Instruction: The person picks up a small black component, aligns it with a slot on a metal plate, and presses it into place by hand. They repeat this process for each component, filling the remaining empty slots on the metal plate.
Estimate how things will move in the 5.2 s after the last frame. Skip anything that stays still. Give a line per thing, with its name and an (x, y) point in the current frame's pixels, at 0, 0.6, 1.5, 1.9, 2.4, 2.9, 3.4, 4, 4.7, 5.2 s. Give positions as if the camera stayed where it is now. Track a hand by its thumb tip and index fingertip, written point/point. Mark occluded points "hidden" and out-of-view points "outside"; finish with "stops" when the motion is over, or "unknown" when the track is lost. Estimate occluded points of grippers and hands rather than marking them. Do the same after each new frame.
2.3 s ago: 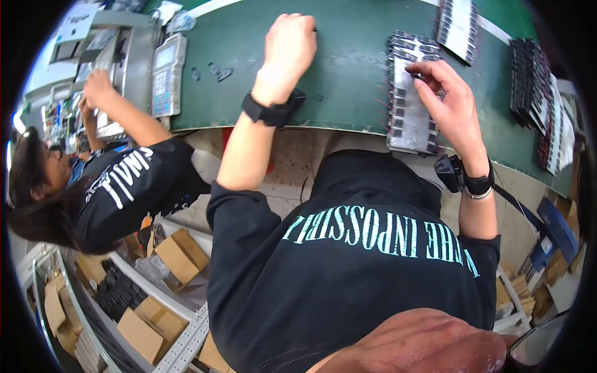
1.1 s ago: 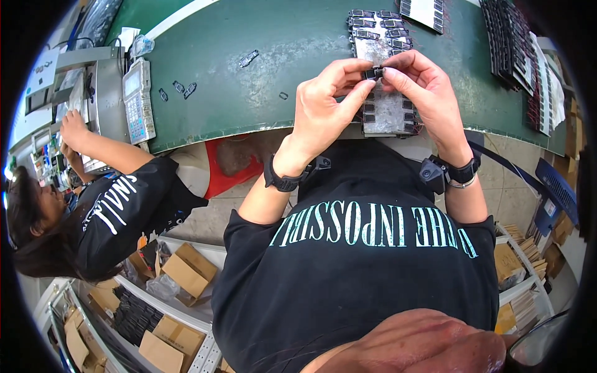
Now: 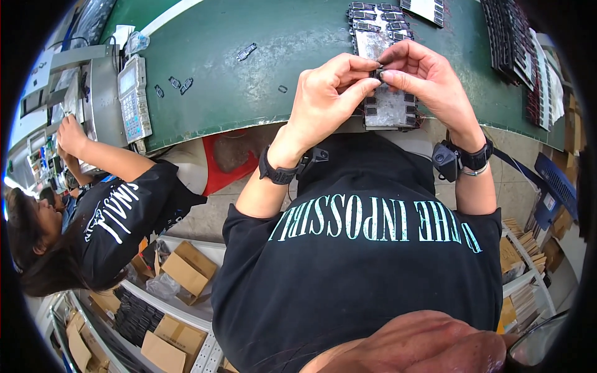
black plastic housing: (376, 74) (360, 43) (369, 37) (352, 27) stops
black plastic housing: (246, 51) (246, 51) (246, 51) (246, 51) (240, 51) (274, 38) (331, 43) (337, 52) (358, 77) (360, 78)
small black wired speaker: (380, 75) (362, 43) (369, 36) hidden hidden hidden hidden hidden hidden hidden
small black wired speaker: (368, 64) (368, 64) (368, 64) (368, 64) (353, 55) (363, 52) (359, 51) (344, 56) (363, 77) (366, 78)
left hand: (374, 84)/(372, 68) (348, 40)/(346, 38) (350, 30)/(342, 31) (211, 50)/(219, 59) (221, 56)/(217, 51) (258, 41)/(251, 33) (308, 45)/(301, 26) (318, 47)/(315, 29) (349, 86)/(349, 67) (349, 87)/(348, 69)
right hand: (386, 76)/(379, 60) (383, 75)/(377, 59) (369, 75)/(370, 60) (340, 56)/(336, 43) (331, 51)/(323, 39) (343, 30)/(330, 27) (341, 29)/(332, 24) (332, 35)/(328, 28) (365, 74)/(357, 61) (365, 76)/(358, 66)

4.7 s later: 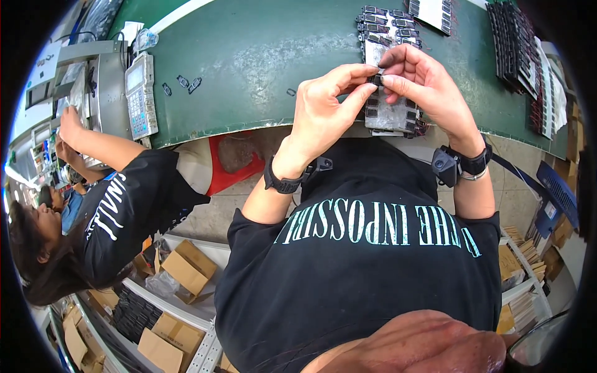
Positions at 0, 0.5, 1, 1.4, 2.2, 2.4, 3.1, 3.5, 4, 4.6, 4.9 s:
black plastic housing: (374, 80) (377, 81) (370, 59) (370, 56) (368, 55) (372, 56) (375, 73) (363, 36) (372, 32) (361, 33) (361, 33)
black plastic housing: hidden hidden hidden hidden (189, 85) (189, 85) (189, 85) (189, 85) (189, 85) (189, 85) (202, 80)
small black wired speaker: (378, 80) (379, 81) (363, 45) (363, 41) (358, 39) (362, 40) (370, 59) (359, 28) (373, 25) hidden hidden
small black wired speaker: (360, 61) (360, 61) (360, 61) (360, 61) (360, 61) (360, 61) (360, 61) (360, 61) (360, 61) (383, 67) (378, 67)
left hand: (371, 88)/(371, 68) (371, 90)/(370, 70) (355, 56)/(352, 38) (357, 55)/(353, 34) (352, 53)/(349, 31) (353, 53)/(350, 30) (365, 64)/(362, 54) (344, 29)/(339, 23) (369, 31)/(358, 19) (286, 26)/(262, 12) (204, 70)/(172, 64)
right hand: (387, 77)/(379, 63) (387, 79)/(380, 68) (373, 49)/(369, 38) (374, 48)/(369, 34) (371, 46)/(364, 33) (370, 48)/(363, 28) (375, 67)/(366, 39) (382, 66)/(377, 46) (375, 77)/(373, 57) (383, 77)/(376, 58) (376, 71)/(365, 53)

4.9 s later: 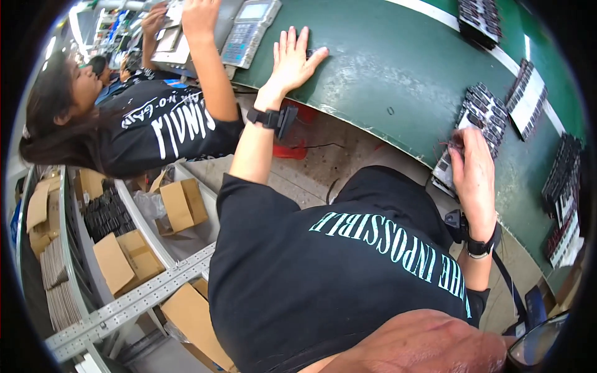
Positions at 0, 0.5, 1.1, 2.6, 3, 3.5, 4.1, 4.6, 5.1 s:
black plastic housing: (309, 53) (339, 58) (384, 70) (466, 139) (460, 143) (461, 128) (449, 99) stops
black plastic housing: (323, 61) (347, 69) (376, 81) (392, 97) (392, 97) (392, 97) (386, 89) (381, 83) (435, 91)
small black wired speaker: (455, 145) (484, 142) (483, 137) (462, 142) (457, 145) (460, 128) hidden hidden hidden
small black wired speaker: (444, 142) (444, 142) (444, 142) (444, 142) (444, 142) (444, 142) (436, 127) (461, 122) (463, 118)
left hand: (321, 52)/(296, 27) (407, 80)/(389, 47) (378, 67)/(387, 61) (459, 136)/(467, 132) (453, 138)/(458, 135) (452, 119)/(450, 112) (439, 79)/(449, 73) (375, 92)/(375, 83) (426, 99)/(431, 85)
right hand: (457, 150)/(458, 133) (488, 137)/(481, 126) (491, 133)/(485, 123) (472, 145)/(475, 132) (461, 150)/(471, 130) (448, 155)/(452, 146) (442, 133)/(446, 123) (460, 125)/(460, 111) (469, 121)/(470, 107)

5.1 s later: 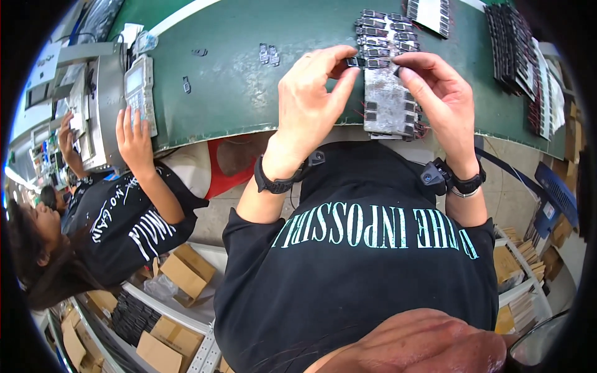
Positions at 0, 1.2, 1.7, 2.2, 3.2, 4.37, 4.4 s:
black plastic housing: (355, 62) (379, 78) (398, 96) (398, 74) hidden hidden hidden
small black wired speaker: (398, 71) (383, 79) (399, 98) (408, 86) hidden (328, 85) (328, 85)
small black wired speaker: hidden hidden hidden hidden (429, 100) (442, 99) (440, 97)
left hand: (351, 75)/(348, 57) (377, 89)/(376, 69) (390, 104)/(391, 92) (402, 81)/(402, 73) (385, 74)/(389, 70) (289, 64)/(283, 62) (289, 65)/(283, 62)
right hand: (407, 74)/(402, 59) (388, 80)/(383, 60) (406, 104)/(407, 87) (419, 104)/(419, 92) (432, 108)/(432, 98) (448, 106)/(446, 91) (447, 105)/(445, 90)

